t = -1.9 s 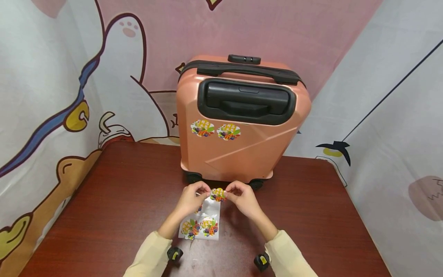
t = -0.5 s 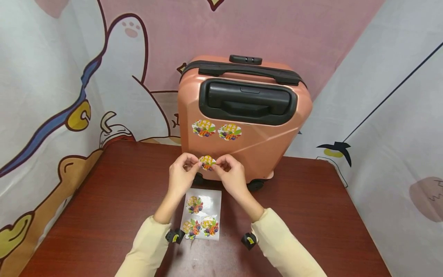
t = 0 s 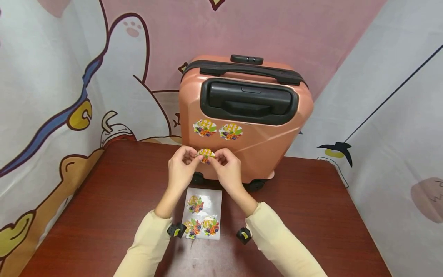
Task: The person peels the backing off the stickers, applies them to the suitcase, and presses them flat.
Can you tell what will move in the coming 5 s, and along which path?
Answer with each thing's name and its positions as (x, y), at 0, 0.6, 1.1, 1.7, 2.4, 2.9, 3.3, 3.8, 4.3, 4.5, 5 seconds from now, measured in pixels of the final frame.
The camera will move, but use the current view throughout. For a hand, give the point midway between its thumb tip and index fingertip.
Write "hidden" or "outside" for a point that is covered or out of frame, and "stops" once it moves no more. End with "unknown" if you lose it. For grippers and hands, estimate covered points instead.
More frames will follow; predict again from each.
colorful fruit sticker: (206, 156) (203, 150) (203, 147) stops
left hand: (204, 155) (203, 150) (202, 147) (202, 145) stops
right hand: (216, 158) (214, 153) (214, 151) (213, 149) (213, 148) (213, 147) (213, 147) (216, 147) (219, 149) (221, 149) (223, 151)

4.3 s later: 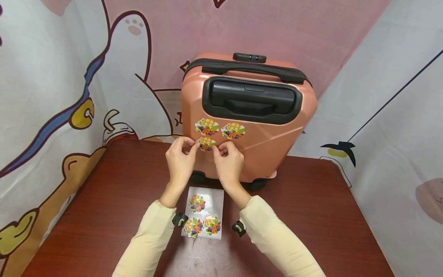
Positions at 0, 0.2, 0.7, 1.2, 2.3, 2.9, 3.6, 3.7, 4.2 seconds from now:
right hand: (221, 148) (223, 149) (225, 150) (217, 153) (213, 148) (212, 144) (211, 147) (212, 146) (211, 152)

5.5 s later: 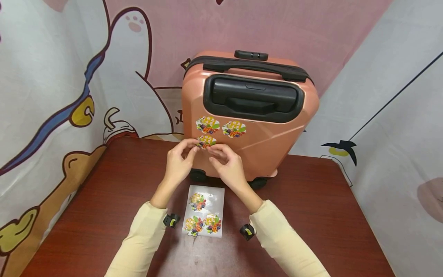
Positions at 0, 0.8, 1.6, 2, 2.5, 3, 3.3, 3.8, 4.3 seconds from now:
left hand: (203, 145) (203, 145) (202, 145) (203, 145) (203, 146) (202, 149) (201, 154) (197, 166) (194, 185)
right hand: (214, 152) (218, 151) (222, 146) (224, 148) (226, 148) (226, 151) (227, 158) (228, 178) (231, 194)

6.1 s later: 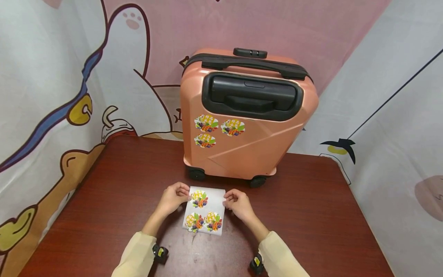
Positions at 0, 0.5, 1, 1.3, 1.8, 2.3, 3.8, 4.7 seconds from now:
colorful fruit sticker: (199, 199) (200, 198) (201, 199) (203, 199) (203, 199) (203, 199) (206, 194) (221, 188)
left hand: (195, 195) (195, 195) (196, 195) (197, 195) (199, 196) (199, 195) (195, 189) (187, 189)
right hand: (229, 201) (229, 196) (219, 190) (215, 194) (214, 195) (213, 196) (218, 194) (234, 190)

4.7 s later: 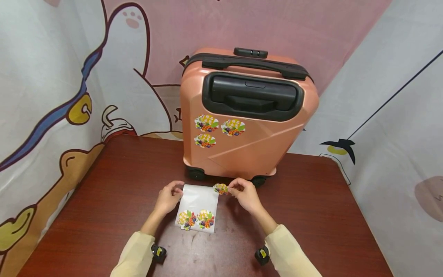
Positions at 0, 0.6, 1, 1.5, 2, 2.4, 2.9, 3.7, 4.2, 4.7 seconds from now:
colorful fruit sticker: (221, 189) (221, 188) (220, 188) (218, 185) (222, 183) (224, 177) (227, 168) (229, 163) (230, 160) (229, 159)
left hand: (187, 189) (187, 187) (196, 183) (214, 183) (220, 183) (222, 177) (225, 167) (229, 163) (229, 161) (228, 159)
right hand: (234, 190) (234, 189) (232, 188) (231, 186) (235, 184) (236, 179) (238, 171) (238, 165) stops

